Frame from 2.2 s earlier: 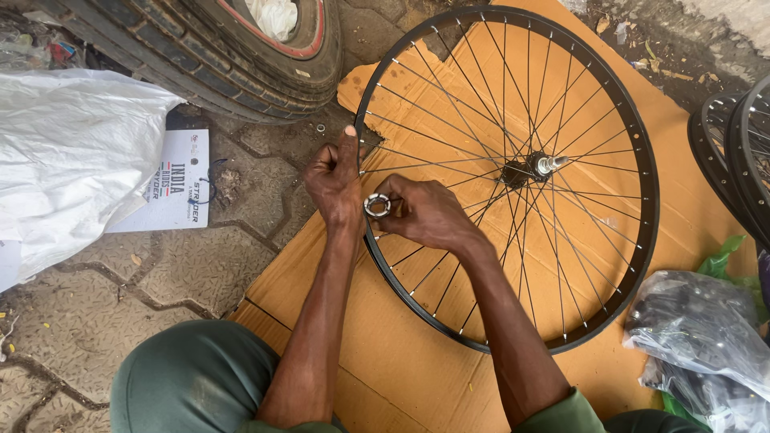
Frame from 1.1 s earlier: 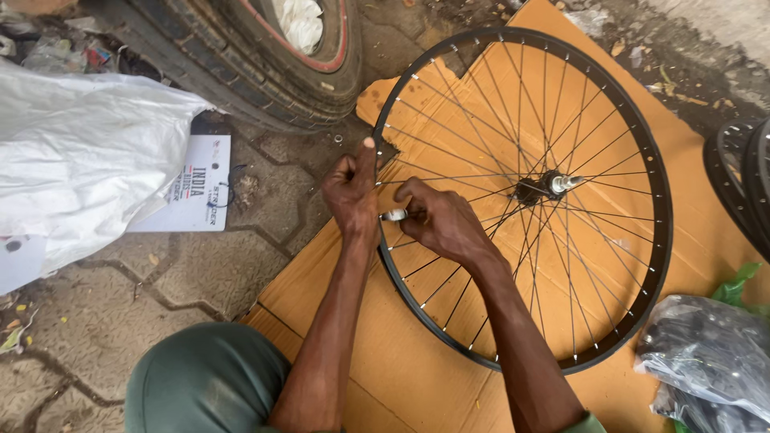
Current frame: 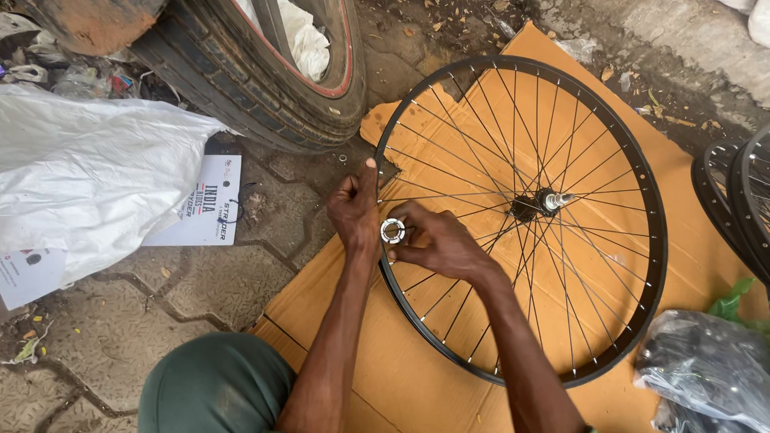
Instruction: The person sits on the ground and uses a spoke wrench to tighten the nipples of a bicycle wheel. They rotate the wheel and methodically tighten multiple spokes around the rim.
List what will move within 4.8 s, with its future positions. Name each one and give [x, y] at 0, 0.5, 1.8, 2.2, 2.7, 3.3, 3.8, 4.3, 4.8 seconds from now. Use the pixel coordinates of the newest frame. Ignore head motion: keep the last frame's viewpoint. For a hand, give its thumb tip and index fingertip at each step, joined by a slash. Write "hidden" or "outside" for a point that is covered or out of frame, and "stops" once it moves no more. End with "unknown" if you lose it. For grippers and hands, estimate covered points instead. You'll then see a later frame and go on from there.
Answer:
round silver spoke wrench: [392, 231] [394, 229] [395, 238] [391, 202] [389, 203] [395, 205] [394, 203] [386, 203] [392, 226]
left hand: [369, 161]/[365, 204] [371, 163]/[362, 205] [369, 150]/[371, 183] [367, 159]/[377, 176] [368, 163]/[378, 172] [370, 161]/[380, 176] [370, 160]/[379, 167] stops
right hand: [392, 257]/[397, 227] [389, 250]/[396, 228] [418, 247]/[401, 228] [393, 213]/[407, 198] [394, 213]/[401, 203] [388, 207]/[395, 201] [395, 206]/[408, 192] [387, 221]/[396, 209] [394, 244]/[380, 220]

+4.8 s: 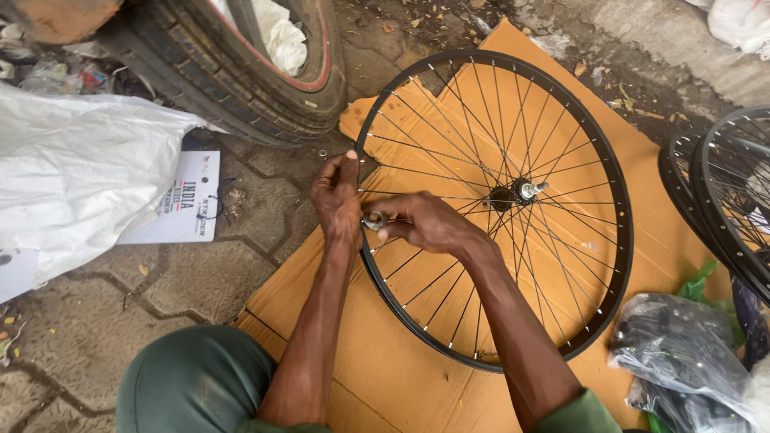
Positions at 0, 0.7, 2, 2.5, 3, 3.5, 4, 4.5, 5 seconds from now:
black spoked bicycle wheel: [499, 203] [500, 203] [494, 202] [549, 208] [553, 251] [605, 250] [673, 204] [628, 191] [631, 186]
round silver spoke wrench: [374, 220] [376, 221] [368, 219] [404, 205] [432, 181] [478, 151] [498, 127] [424, 119] [436, 117]
left hand: [351, 155]/[359, 162] [353, 153]/[361, 160] [366, 171]/[356, 150] [418, 142]/[413, 80] [454, 142]/[443, 83] [477, 196]/[474, 113] [491, 177]/[491, 100] [403, 163]/[391, 92] [411, 145]/[410, 94]
right hand: [376, 238]/[363, 214] [373, 247]/[375, 217] [367, 241]/[372, 217] [401, 215]/[402, 198] [425, 185]/[427, 169] [476, 181]/[495, 144] [466, 134]/[478, 83] [412, 131]/[427, 99] [423, 128]/[440, 98]

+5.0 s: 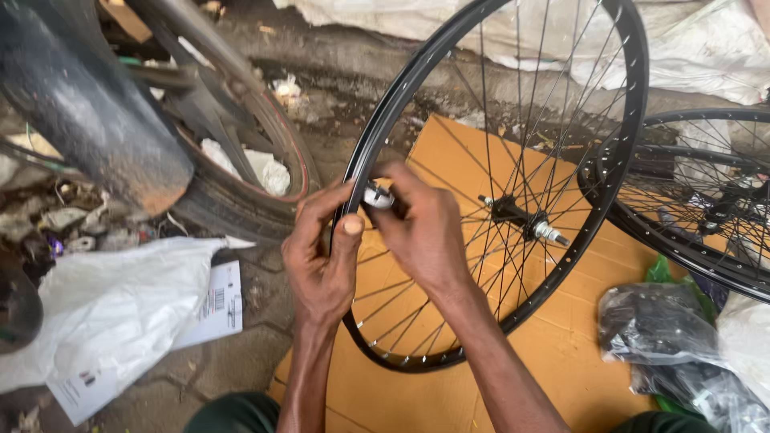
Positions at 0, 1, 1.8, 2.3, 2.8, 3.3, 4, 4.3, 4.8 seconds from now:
round silver spoke wrench: [378, 196] [392, 227] [391, 226] [387, 233] [384, 230] [387, 225] [388, 231] [387, 223] [390, 223]
left hand: [357, 217]/[352, 187] [363, 212]/[350, 238] [364, 216]/[351, 246] [361, 214]/[355, 237] [356, 215]/[352, 233] [354, 212]/[349, 238] [354, 215]/[352, 228] [354, 214]/[346, 244] [358, 213]/[356, 230]
right hand: [371, 205]/[376, 184] [385, 238]/[384, 200] [391, 238]/[407, 222] [382, 248]/[392, 222] [378, 256]/[384, 223] [384, 252]/[390, 226] [381, 238]/[396, 216] [385, 249]/[393, 228] [383, 255]/[394, 230]

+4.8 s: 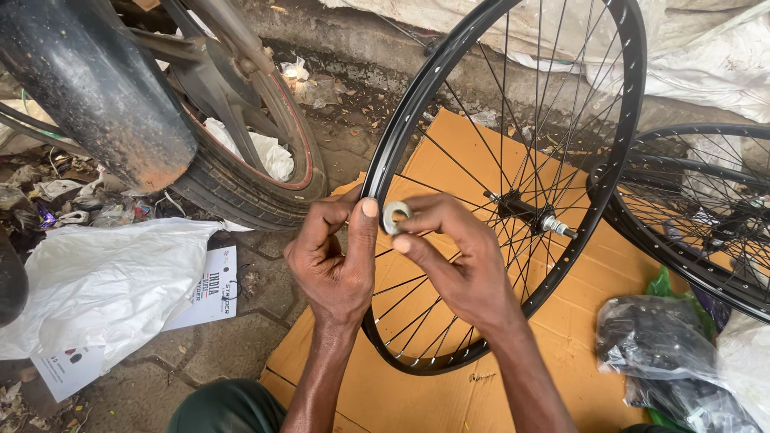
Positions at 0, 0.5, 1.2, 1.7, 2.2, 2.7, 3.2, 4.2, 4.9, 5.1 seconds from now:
black spoked bicycle wheel: [509, 200] [508, 209] [513, 201] [547, 198] [527, 195] [507, 195] stops
round silver spoke wrench: [397, 218] [427, 175] [419, 174] [508, 138] [489, 148] [416, 169] [407, 170] [403, 165] [406, 160] [406, 170]
left hand: [364, 205]/[360, 223] [395, 205]/[380, 168] [390, 209]/[384, 177] [475, 243]/[455, 180] [435, 180]/[429, 114] [408, 191]/[392, 149] [392, 189]/[379, 150] [378, 188]/[372, 158] [367, 179]/[356, 212] [364, 180]/[353, 214]
right hand: [387, 251]/[400, 226] [419, 199]/[432, 157] [410, 204]/[421, 172] [484, 158]/[500, 147] [473, 167]/[505, 120] [411, 178]/[412, 159] [399, 179]/[395, 153] [390, 191]/[404, 155] [405, 176]/[424, 158] [409, 172]/[420, 156]

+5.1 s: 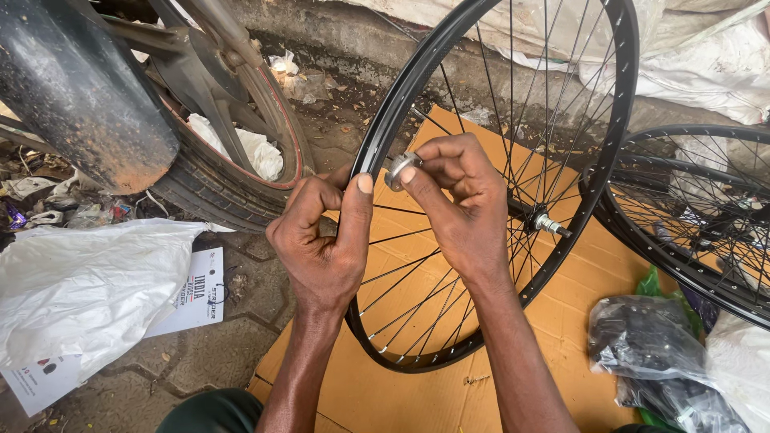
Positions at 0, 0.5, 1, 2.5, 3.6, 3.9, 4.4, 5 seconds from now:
black spoked bicycle wheel: [503, 196] [513, 200] [514, 199] [511, 196] [478, 194] [452, 213] [478, 263] [479, 264]
round silver spoke wrench: [402, 171] [411, 169] [413, 162] [408, 162] [366, 206] [371, 221] [370, 252] [371, 253]
left hand: [359, 181]/[347, 217] [368, 186]/[354, 222] [371, 183]/[353, 220] [368, 183]/[354, 220] [337, 180]/[333, 213] [350, 199]/[347, 232] [352, 231]/[348, 257] [343, 229]/[341, 264]
right hand: [405, 173]/[417, 156] [420, 175]/[407, 145] [408, 189]/[419, 162] [396, 183]/[416, 159] [358, 228]/[363, 205] [373, 229]/[380, 217] [367, 262]/[370, 252] [363, 260]/[379, 247]

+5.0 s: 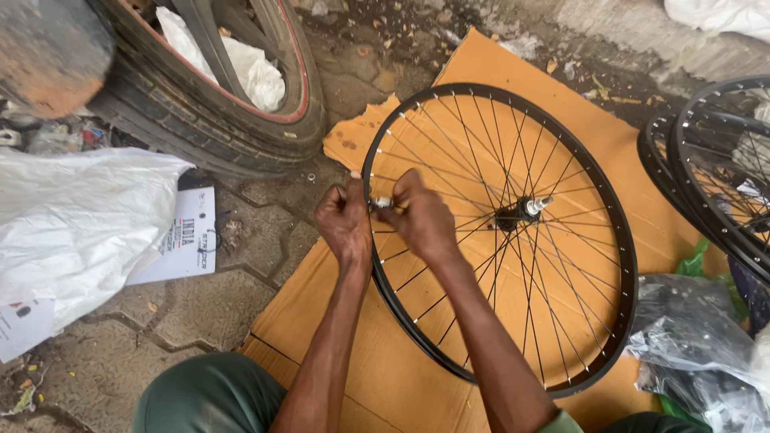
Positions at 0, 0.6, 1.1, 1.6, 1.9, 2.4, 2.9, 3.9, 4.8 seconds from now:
round silver spoke wrench: [383, 203] [378, 207] [380, 208] [373, 205] [380, 208] [380, 209] [390, 206] [377, 229] [378, 230]
right hand: [373, 211]/[392, 197] [381, 214]/[389, 201] [381, 212]/[391, 200] [382, 225]/[386, 216] [384, 199]/[391, 205] [379, 217]/[388, 208] [381, 218]/[391, 205] [384, 247]/[374, 224] [374, 245]/[380, 228]

